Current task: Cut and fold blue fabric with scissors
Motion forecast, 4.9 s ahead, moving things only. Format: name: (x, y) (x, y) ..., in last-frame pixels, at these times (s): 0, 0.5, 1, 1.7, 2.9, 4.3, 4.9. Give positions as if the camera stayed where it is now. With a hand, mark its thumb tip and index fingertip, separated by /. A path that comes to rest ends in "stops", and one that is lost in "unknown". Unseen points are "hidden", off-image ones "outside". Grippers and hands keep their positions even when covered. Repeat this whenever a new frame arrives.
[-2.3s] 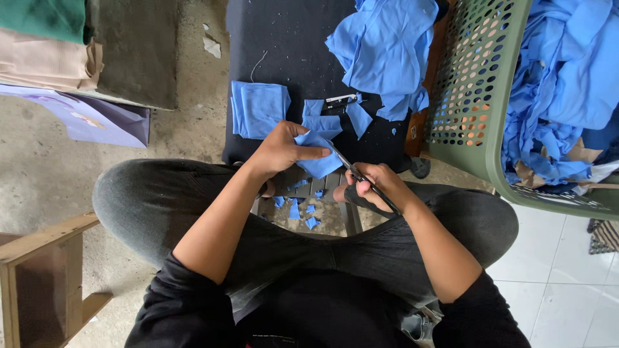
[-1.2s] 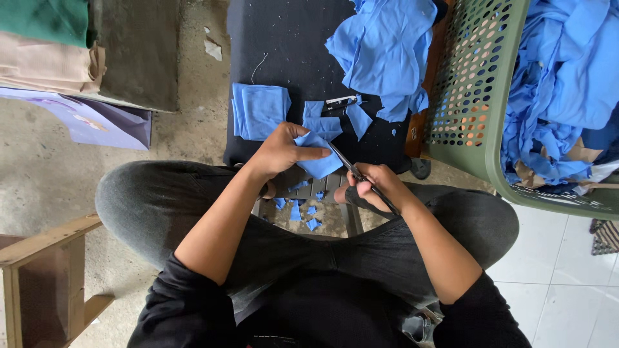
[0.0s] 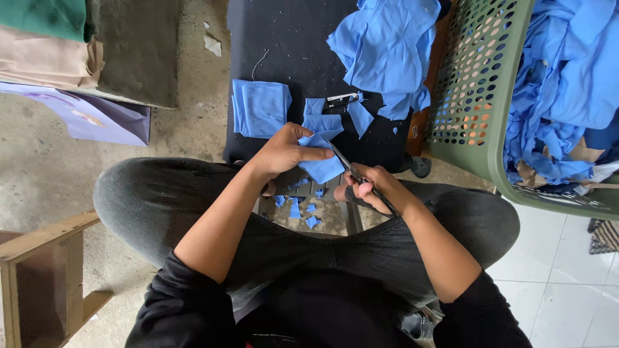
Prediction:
black scissors: (356, 174) (356, 175) (356, 174) (357, 177) (359, 171) (390, 128) (399, 114)
long blue fabric piece: (320, 162) (320, 163) (320, 163) (321, 165) (323, 162) (339, 156) (339, 149)
left hand: (335, 153)/(328, 156) (334, 151)/(330, 155) (334, 154)/(330, 155) (336, 156)/(330, 160) (337, 150)/(324, 162) (341, 150)/(361, 132) (337, 134)/(354, 121)
right hand: (359, 183)/(349, 183) (356, 182)/(351, 183) (355, 184)/(354, 186) (357, 194)/(346, 186) (360, 183)/(348, 171) (377, 151)/(394, 124) (367, 139)/(376, 127)

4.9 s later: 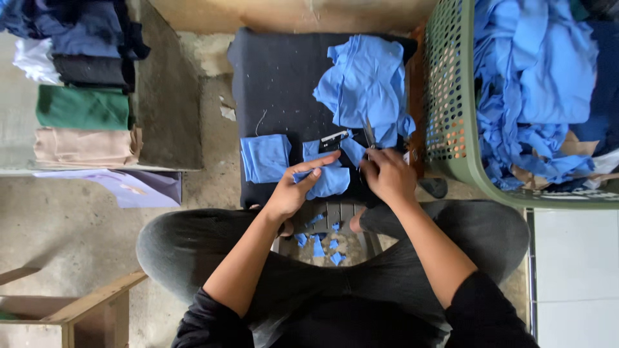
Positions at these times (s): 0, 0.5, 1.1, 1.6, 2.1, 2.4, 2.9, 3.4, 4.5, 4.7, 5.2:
black scissors: (371, 143) (356, 156) stops
long blue fabric piece: (327, 180) (340, 190) (345, 187) (344, 175) (337, 182) (338, 180) (344, 173) (335, 180) (313, 187) (320, 194) (337, 175)
left hand: (323, 168)/(335, 155) (324, 185)/(346, 190) (320, 176)/(332, 181) (325, 170)/(332, 172) (329, 176)/(333, 162) (309, 163)/(321, 156) (340, 189)/(340, 159) (321, 181)/(323, 191) (304, 176)/(326, 184) (308, 186)/(333, 189) (299, 169)/(325, 159)
right hand: (359, 169)/(365, 157) (361, 175)/(354, 189) (364, 175)/(372, 141) (379, 168)/(372, 146) (363, 174)/(351, 146) (370, 167)/(359, 142) (363, 185)/(382, 130) (372, 191)/(366, 171) (364, 184)/(349, 178) (348, 184)/(342, 187) (368, 168)/(367, 163)

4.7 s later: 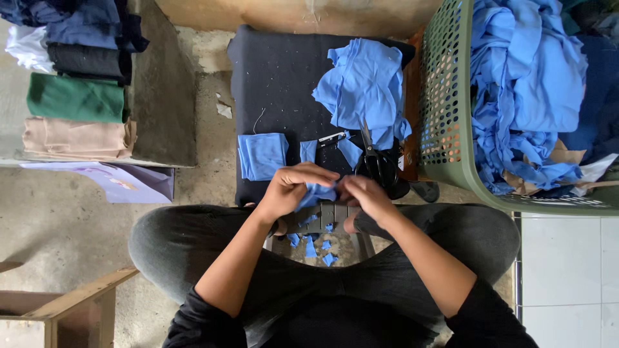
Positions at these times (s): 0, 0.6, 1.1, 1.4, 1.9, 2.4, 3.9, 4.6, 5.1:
long blue fabric piece: (317, 191) (335, 173) (347, 170) (346, 172) (343, 158) (334, 182) (366, 190) (374, 174) (335, 187)
left hand: (306, 183)/(332, 187) (298, 166)/(324, 157) (311, 176)/(332, 165) (315, 176)/(324, 170) (320, 169)/(319, 147) (324, 188)/(316, 187) (352, 234)/(352, 228) (344, 204)/(354, 208) (328, 177)/(337, 179)
right hand: (345, 183)/(339, 186) (365, 168)/(364, 163) (377, 170)/(372, 170) (382, 172)/(374, 174) (361, 174)/(374, 149) (368, 182)/(365, 183) (401, 153)/(395, 149) (414, 142)/(407, 136) (350, 222)/(347, 223)

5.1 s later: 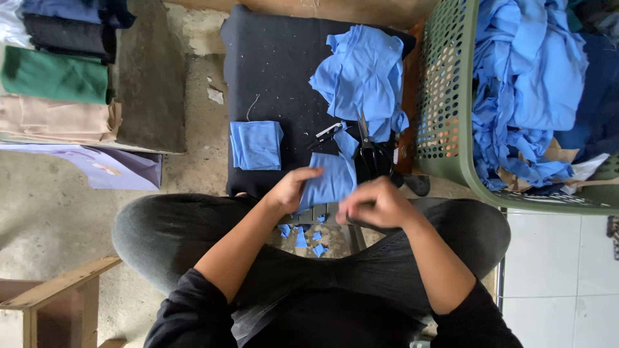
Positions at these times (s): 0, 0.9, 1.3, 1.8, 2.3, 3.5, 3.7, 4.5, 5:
long blue fabric piece: (330, 179) (339, 173) (334, 178) (337, 173) (336, 171) (335, 182) (334, 183) (334, 176) (350, 188)
left hand: (323, 169)/(332, 171) (317, 158)/(326, 166) (331, 170)/(326, 167) (314, 154)/(319, 162) (325, 157)/(329, 156) (340, 186)/(338, 181) (329, 173)/(331, 174) (317, 158)/(318, 162) (347, 214)/(332, 213)
right hand: (345, 215)/(343, 216) (374, 153)/(365, 152) (354, 167)/(356, 145) (366, 160)/(364, 144) (360, 164)/(357, 152) (336, 190)/(345, 183) (341, 184)/(351, 180) (347, 181)/(356, 178) (360, 177)/(366, 170)

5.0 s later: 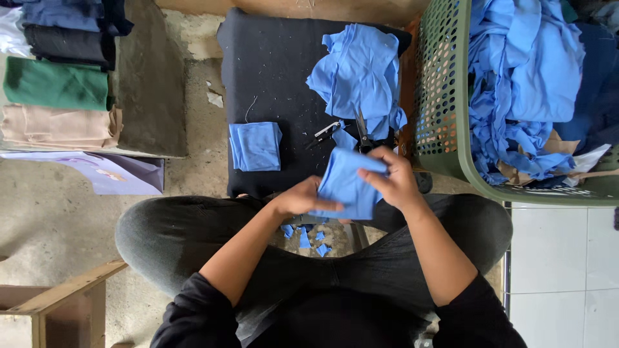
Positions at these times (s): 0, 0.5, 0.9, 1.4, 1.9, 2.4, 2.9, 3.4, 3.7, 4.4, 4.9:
long blue fabric piece: (349, 185) (334, 192) (332, 185) (327, 178) (343, 161) (323, 187) (330, 188) (328, 185) (327, 189) (324, 188) (332, 199)
left hand: (346, 211)/(332, 210) (330, 171)/(345, 179) (319, 156)/(330, 160) (331, 184)/(327, 176) (336, 193)/(331, 182) (306, 167)/(328, 156) (312, 157)/(333, 149) (314, 156)/(338, 148) (326, 165)/(347, 175) (275, 151)/(340, 155) (285, 168)/(341, 170)
right hand: (358, 174)/(364, 167) (337, 237)/(321, 217) (339, 180)/(341, 158) (345, 161)/(350, 149) (363, 157)/(367, 151) (323, 215)/(317, 211) (337, 227)/(333, 219) (333, 183)/(339, 144) (339, 188)/(346, 180) (330, 219)/(332, 203) (354, 148)/(352, 157)

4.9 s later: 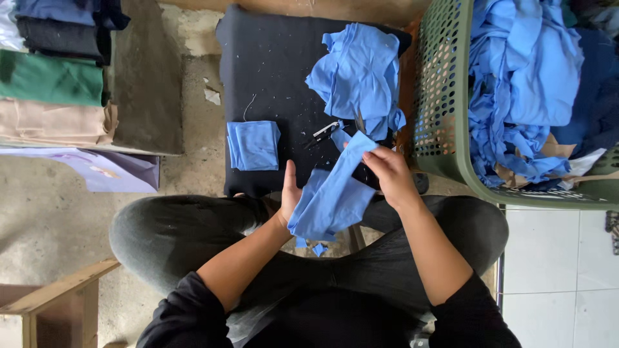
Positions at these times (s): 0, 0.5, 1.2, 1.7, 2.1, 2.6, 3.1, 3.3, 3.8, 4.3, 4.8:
long blue fabric piece: (331, 201) (326, 200) (323, 208) (330, 211) (338, 173) (318, 171) (317, 168) (286, 154) (254, 144) (251, 143) (254, 138)
left hand: (284, 169)/(340, 172) (282, 164)/(342, 172) (299, 168)/(338, 182) (301, 164)/(344, 181) (325, 170)/(326, 170) (321, 162)/(333, 165) (308, 154)/(306, 154) (279, 137)/(274, 135) (244, 136)/(238, 114) (240, 139)/(230, 139) (247, 139)/(253, 116)
right hand: (355, 150)/(352, 159) (340, 178)/(343, 160) (333, 181)/(336, 189) (346, 177)/(341, 180) (363, 155)/(362, 151) (322, 185)/(320, 183) (328, 187)/(337, 161) (294, 178)/(308, 155) (255, 171)/(263, 148) (269, 158)/(273, 163) (257, 155)/(257, 130)

